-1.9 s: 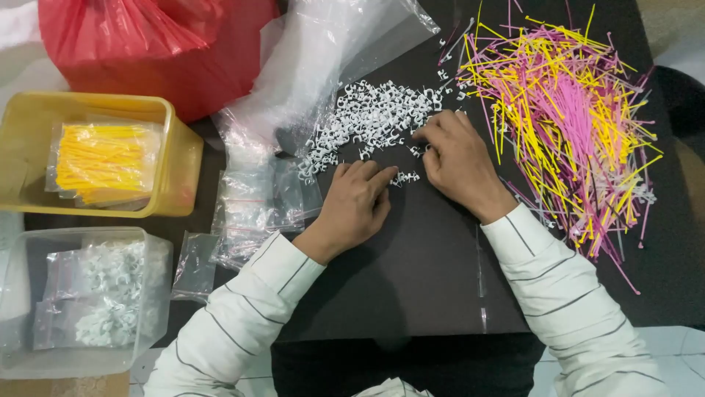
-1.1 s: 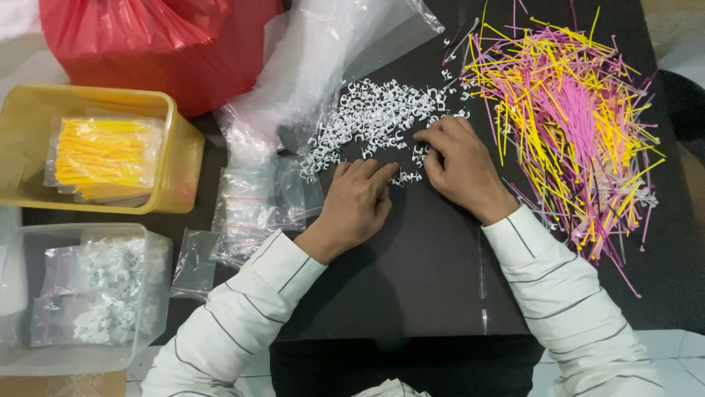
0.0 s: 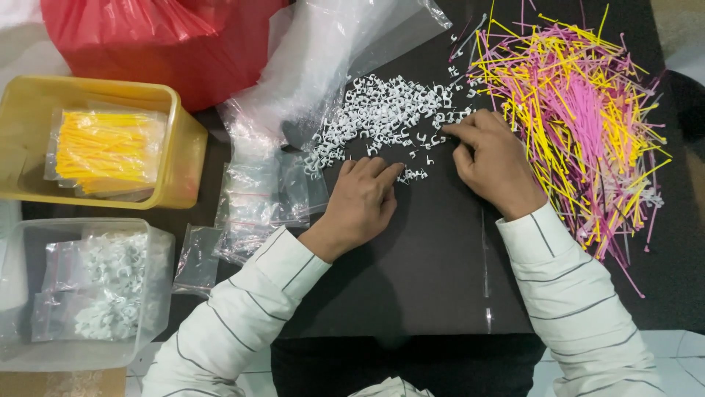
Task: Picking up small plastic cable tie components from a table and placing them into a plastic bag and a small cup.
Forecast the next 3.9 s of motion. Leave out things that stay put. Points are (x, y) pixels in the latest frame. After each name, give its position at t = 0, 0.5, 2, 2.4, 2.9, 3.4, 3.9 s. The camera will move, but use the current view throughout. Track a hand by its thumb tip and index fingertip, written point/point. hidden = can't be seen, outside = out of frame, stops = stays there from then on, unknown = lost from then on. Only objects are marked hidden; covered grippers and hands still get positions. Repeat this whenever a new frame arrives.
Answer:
left hand: (389, 192)/(401, 167) (388, 193)/(401, 169) (388, 192)/(401, 166) (388, 192)/(401, 166) (376, 183)/(386, 155) (366, 177)/(370, 150) (366, 177)/(371, 141)
right hand: (462, 145)/(446, 132) (469, 144)/(452, 130) (443, 163)/(421, 154) (456, 152)/(432, 124) (435, 159)/(407, 145) (425, 154)/(396, 138) (413, 156)/(387, 135)

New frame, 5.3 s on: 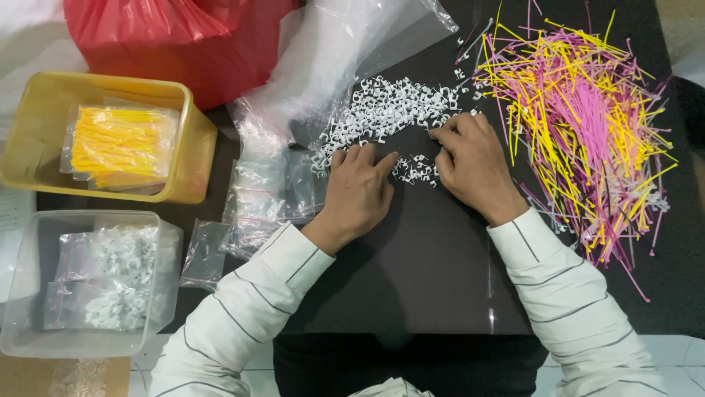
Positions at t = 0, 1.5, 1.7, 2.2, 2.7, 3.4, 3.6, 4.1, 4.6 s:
left hand: (380, 184)/(394, 158) (343, 168)/(344, 159) (336, 170)/(338, 164) (337, 167)/(346, 163) (301, 187)/(310, 162) (308, 174)/(313, 160) (308, 175)/(309, 152) (301, 173)/(305, 156) (298, 176)/(303, 155)
right hand: (446, 148)/(431, 136) (402, 150)/(383, 134) (401, 156)/(384, 144) (399, 165)/(375, 152) (379, 180)/(360, 168) (354, 188)/(328, 166) (359, 181)/(343, 169) (360, 179)/(348, 167) (359, 172)/(344, 163)

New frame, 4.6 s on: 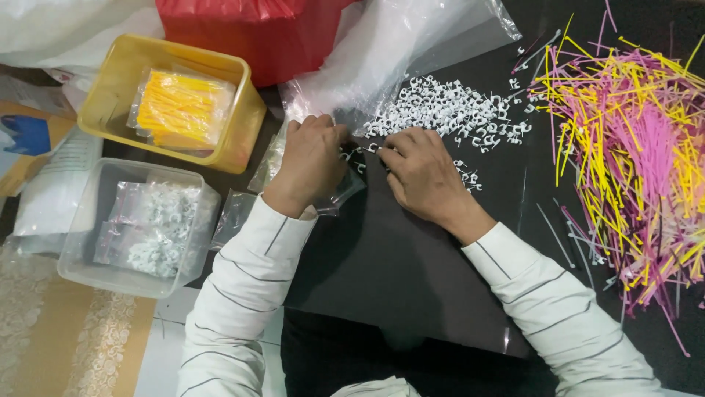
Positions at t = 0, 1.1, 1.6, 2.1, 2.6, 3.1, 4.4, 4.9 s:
small bunch of white plastic clips: (468, 176) (468, 176) (386, 157) (393, 157) (396, 163) (395, 166) (386, 176) (412, 176)
left hand: (335, 162)/(343, 143) (335, 168)/(340, 153) (363, 160)/(370, 154) (372, 164)/(384, 149) (378, 174)/(385, 163) (373, 171)/(389, 146) (363, 159)/(369, 157) (378, 174)/(378, 177)
right hand: (395, 167)/(382, 156) (398, 162)/(388, 148) (412, 163)/(398, 151) (425, 158)/(406, 144) (417, 161)/(406, 150) (424, 161)/(407, 149) (385, 181)/(384, 163) (399, 182)/(400, 173)

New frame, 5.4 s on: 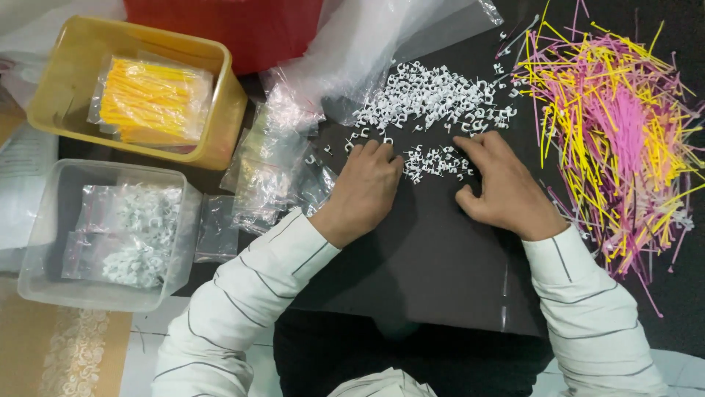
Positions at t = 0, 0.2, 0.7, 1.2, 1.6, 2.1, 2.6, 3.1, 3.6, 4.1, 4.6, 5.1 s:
left hand: (387, 172)/(395, 164) (387, 173)/(399, 156) (398, 173)/(407, 163) (384, 181)/(391, 162) (370, 170)/(375, 165) (364, 157)/(367, 140) (399, 176)/(422, 151) (400, 152)/(416, 142) (398, 186)/(415, 146) (409, 193)/(416, 158) (395, 156)/(413, 126) (402, 178)/(422, 156)
right hand: (466, 189)/(454, 140) (463, 186)/(446, 147) (461, 172)/(440, 147) (458, 183)/(440, 150) (450, 180)/(437, 150) (453, 176)/(439, 147) (473, 154)/(448, 134) (464, 163)/(438, 138) (461, 183)/(440, 144) (455, 179)/(434, 152) (464, 170)/(442, 147) (499, 148)/(477, 124)

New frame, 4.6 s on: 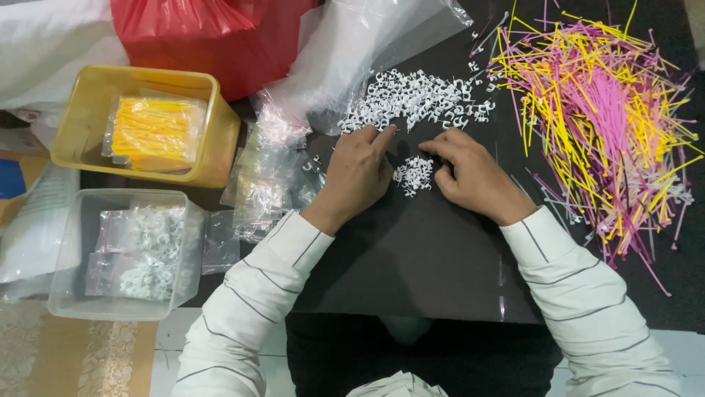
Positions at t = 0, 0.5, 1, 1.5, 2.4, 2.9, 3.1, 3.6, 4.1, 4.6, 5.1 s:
left hand: (378, 160)/(391, 129) (386, 179)/(404, 157) (385, 182)/(401, 157) (395, 190)/(402, 155) (394, 194)/(403, 158) (396, 192)/(404, 158) (396, 195)/(403, 154) (404, 196)/(403, 159) (409, 195)/(408, 162) (421, 179)/(415, 166) (360, 151)/(349, 131)
right hand: (444, 165)/(421, 146) (477, 141)/(453, 121) (467, 141)/(456, 129) (453, 159)/(440, 151) (444, 156)/(436, 149) (437, 148)/(432, 140) (459, 133)/(455, 111) (442, 178)/(421, 151) (435, 182)/(412, 158) (438, 170)/(415, 155) (439, 169)/(422, 153)

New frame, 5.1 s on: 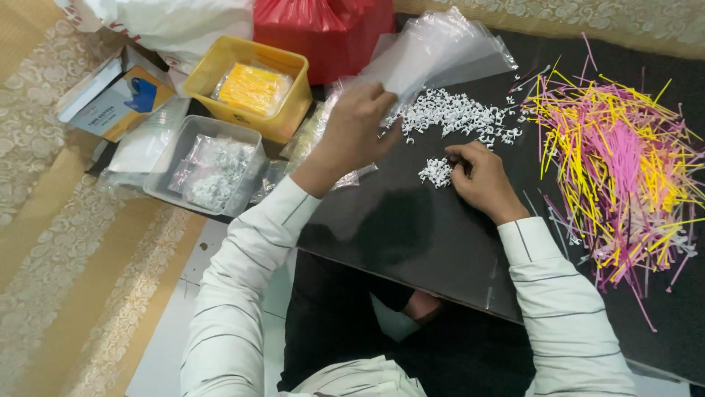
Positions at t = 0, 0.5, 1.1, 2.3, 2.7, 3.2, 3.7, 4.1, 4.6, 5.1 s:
small clear zip bag: hidden (345, 155) (378, 139) (441, 102) (446, 107) (441, 103) (438, 112) (440, 123) (428, 135) (428, 137)
left hand: (398, 126)/(394, 107) (352, 162)/(332, 167) (372, 139)/(367, 141) (439, 108)/(430, 115) (442, 118)/(435, 120) (438, 106)/(435, 110) (437, 113)/(434, 120) (439, 139)/(445, 83) (436, 147)/(435, 117) (434, 153)/(435, 125)
right hand: (459, 166)/(448, 150) (457, 167)/(449, 152) (453, 158)/(450, 147) (451, 123)/(474, 97) (434, 127)/(459, 85) (453, 113)/(456, 102) (449, 116)/(454, 115) (449, 126)/(452, 125) (441, 136)/(436, 119) (434, 149)/(430, 131)

